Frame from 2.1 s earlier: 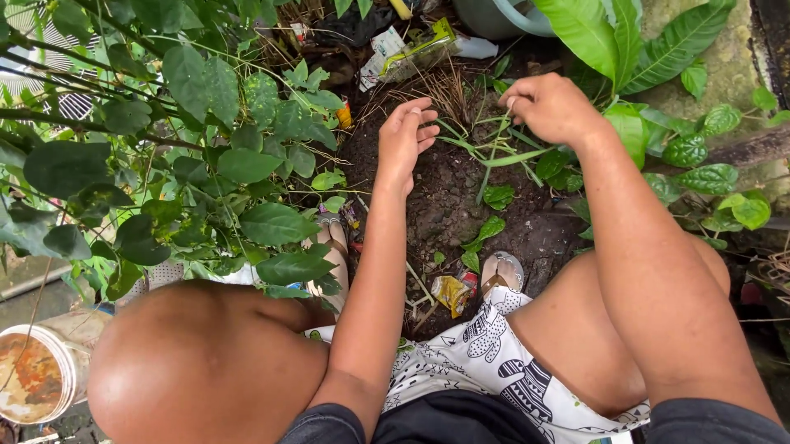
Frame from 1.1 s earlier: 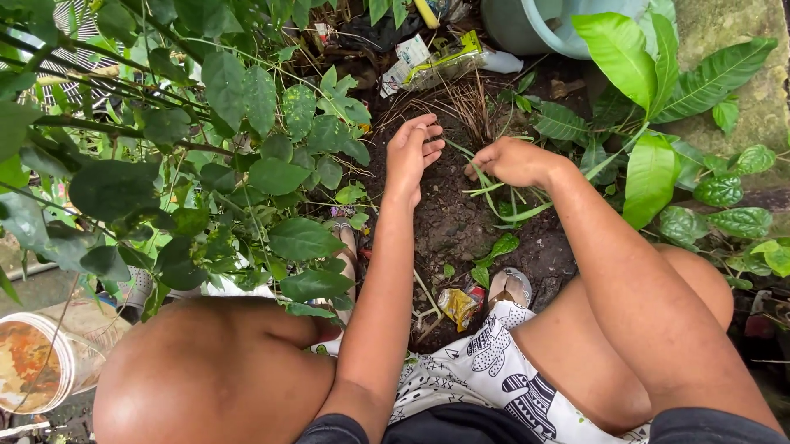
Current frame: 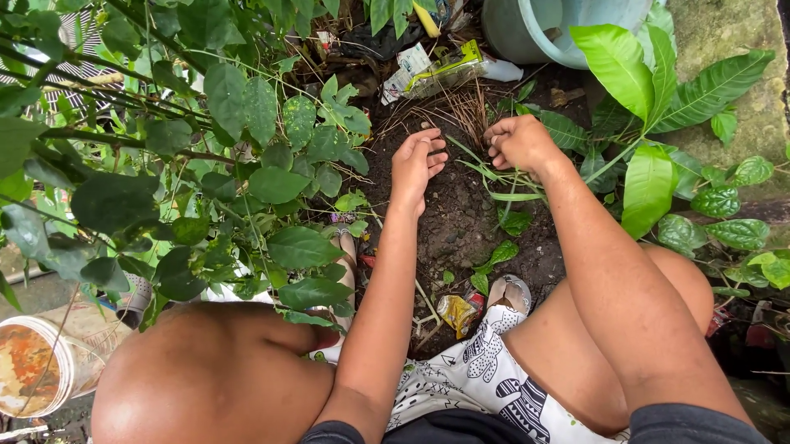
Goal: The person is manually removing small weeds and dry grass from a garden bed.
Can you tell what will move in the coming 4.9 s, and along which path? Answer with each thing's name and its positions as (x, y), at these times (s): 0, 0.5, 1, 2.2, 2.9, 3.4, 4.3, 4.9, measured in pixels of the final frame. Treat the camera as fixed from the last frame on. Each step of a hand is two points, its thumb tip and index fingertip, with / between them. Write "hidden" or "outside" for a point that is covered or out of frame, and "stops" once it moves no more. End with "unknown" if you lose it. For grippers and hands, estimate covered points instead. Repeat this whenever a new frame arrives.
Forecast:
thin dry brown grass stem: hidden hidden hidden hidden (491, 132) (486, 136) (458, 140) (450, 144)
left hand: (425, 142)/(439, 133) (425, 147)/(438, 136) (424, 149)/(437, 138) (448, 142)/(456, 135) (486, 129)/(483, 126) (452, 141)/(454, 138) (449, 142)/(460, 138) (430, 147)/(441, 147)
right hand: (495, 140)/(486, 137) (485, 127)/(485, 120) (477, 123)/(475, 118) (494, 135)/(490, 133) (494, 140)/(489, 138) (515, 133)/(513, 136) (467, 137)/(453, 115) (468, 149)/(465, 144)

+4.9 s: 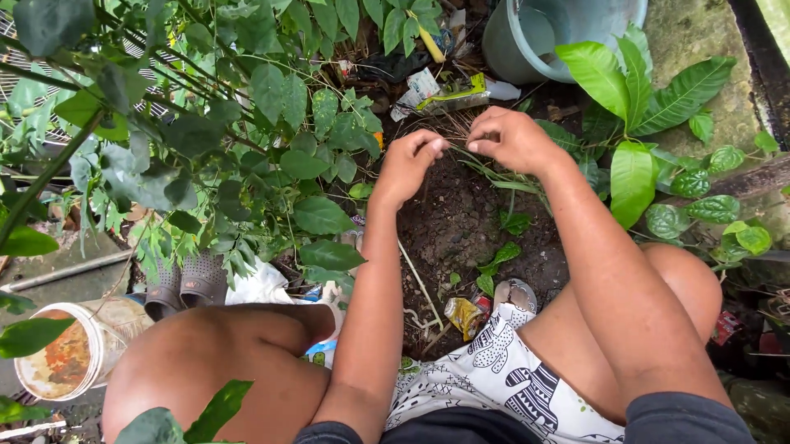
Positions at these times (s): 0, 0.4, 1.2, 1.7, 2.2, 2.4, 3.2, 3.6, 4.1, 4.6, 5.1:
thin dry brown grass stem: (456, 142) (462, 129) (484, 149) (471, 156) (483, 147) (489, 143) (476, 121) (466, 147) (457, 151) (476, 152) (488, 157)
left hand: (438, 142)/(448, 143) (420, 130)/(429, 147) (381, 114)/(401, 129) (411, 119)/(415, 127) (458, 137)/(454, 145) (470, 139)/(462, 145) (432, 124)/(452, 137) (432, 117)/(435, 131) (406, 115)/(440, 122) (445, 129)/(464, 132) (469, 149)/(487, 158)
right hand: (472, 146)/(468, 143) (495, 134)/(489, 130) (539, 164)/(531, 166) (511, 154)/(513, 154) (510, 142)/(505, 137) (513, 138)/(507, 134) (511, 133)/(503, 126) (490, 149)/(482, 146) (492, 159)/(484, 155) (501, 156)/(498, 152) (504, 149)/(501, 146)

